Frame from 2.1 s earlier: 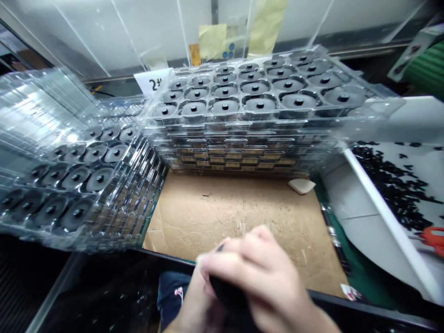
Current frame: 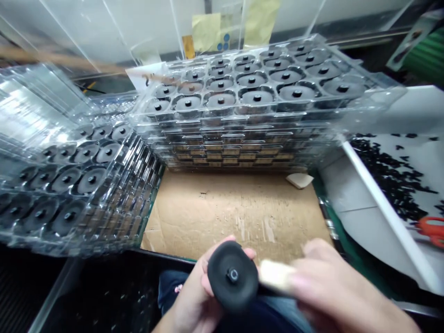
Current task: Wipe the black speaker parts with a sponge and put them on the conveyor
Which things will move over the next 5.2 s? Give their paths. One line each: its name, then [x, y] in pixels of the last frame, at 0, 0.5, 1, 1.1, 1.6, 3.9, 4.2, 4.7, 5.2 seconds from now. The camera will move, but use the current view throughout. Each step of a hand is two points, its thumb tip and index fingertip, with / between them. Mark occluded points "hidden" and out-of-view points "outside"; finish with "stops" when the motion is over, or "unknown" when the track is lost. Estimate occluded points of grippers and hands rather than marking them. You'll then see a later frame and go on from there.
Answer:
black oval speaker part: [232, 276] [231, 283] [230, 290] [222, 265] [225, 261] [236, 278] [224, 266] [239, 279] [242, 304]
cream wedge sponge: [276, 276] [236, 269] [206, 258] [251, 244] [275, 254] [289, 290] [230, 307] [256, 276] [248, 268]
right hand: [285, 282]/[266, 260] [247, 274]/[224, 273] [253, 284]/[224, 265] [260, 256]/[242, 239] [272, 256]/[259, 234] [299, 279]/[284, 263] [241, 298]/[219, 284] [273, 281]/[249, 259] [253, 256]/[235, 258]

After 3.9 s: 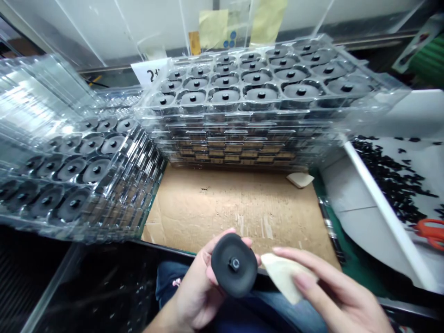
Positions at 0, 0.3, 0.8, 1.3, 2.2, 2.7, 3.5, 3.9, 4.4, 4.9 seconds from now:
black oval speaker part: [234, 265] [223, 254] [237, 266] [240, 290] hidden hidden [209, 244] [219, 251] [226, 252] [220, 276]
cream wedge sponge: [286, 276] [228, 287] [255, 261] [247, 253] [234, 239] [239, 245] [244, 251] [257, 230] stops
left hand: [232, 268]/[234, 232] [223, 258]/[223, 230] [230, 262]/[236, 235] [226, 258]/[259, 279] unknown
right hand: [296, 268]/[282, 252] [239, 282]/[218, 268] [270, 268]/[248, 247] [252, 245]/[235, 247] [244, 263]/[220, 258] [242, 247]/[219, 246] [249, 247]/[234, 241] [262, 233]/[254, 223] [255, 259]/[244, 239] [232, 283]/[223, 273]

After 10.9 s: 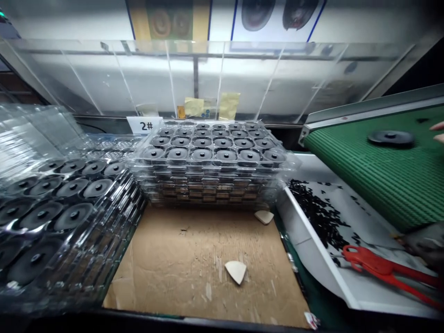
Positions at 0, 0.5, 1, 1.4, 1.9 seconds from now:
black oval speaker part: [391, 139] [387, 138] [292, 241] [216, 306] [204, 300]

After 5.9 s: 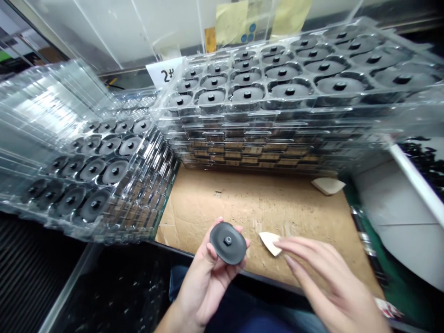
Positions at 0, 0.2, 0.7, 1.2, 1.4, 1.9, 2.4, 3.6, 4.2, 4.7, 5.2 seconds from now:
cream wedge sponge: [271, 242] [271, 240] [254, 260] [255, 266] [304, 297] [318, 298] [259, 267] [263, 249] [282, 256] [273, 275] [249, 241]
black oval speaker part: [228, 242] [229, 241] [233, 243] [258, 258] [250, 268] [245, 259] [260, 288] [276, 297] [263, 294] [259, 285] [256, 277]
left hand: [212, 240]/[222, 223] [214, 237]/[221, 221] [220, 241]/[225, 222] [256, 259]/[258, 234] [245, 271]/[246, 233] [241, 260]/[237, 230] [257, 269]/[255, 235] [274, 288]/[277, 265] [236, 300]/[262, 256] unknown
right hand: [287, 267]/[279, 246] [269, 252]/[268, 232] [262, 258]/[254, 252] [276, 287]/[253, 272] [300, 301]/[284, 291] [314, 301]/[297, 280] [304, 276]/[286, 253] [290, 266]/[262, 251] [287, 258]/[278, 243] [286, 302]/[251, 277] [276, 258]/[252, 252]

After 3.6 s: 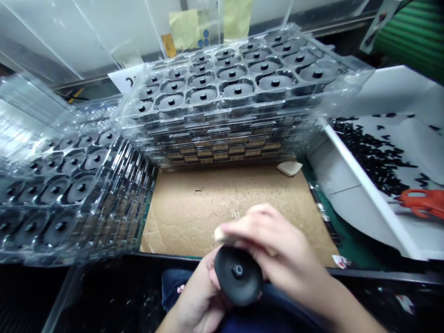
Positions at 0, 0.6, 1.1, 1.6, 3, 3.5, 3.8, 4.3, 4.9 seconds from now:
cream wedge sponge: [222, 234] [258, 239] [222, 253] [213, 229] [230, 248] [220, 272] [238, 246] [224, 239] [250, 252]
black oval speaker part: [238, 273] [224, 273] [223, 266] [222, 260] [212, 252] [209, 248] [208, 242] [214, 251] [205, 242]
left hand: [233, 265]/[242, 246] [197, 283]/[227, 241] unknown
right hand: [244, 243]/[223, 236] [262, 239]/[255, 228] [230, 272]/[210, 260] [234, 239]/[217, 239] [243, 263]/[226, 246] [240, 261]/[221, 253] [242, 238]/[237, 235] [243, 257]/[215, 243] [258, 244]/[251, 238]

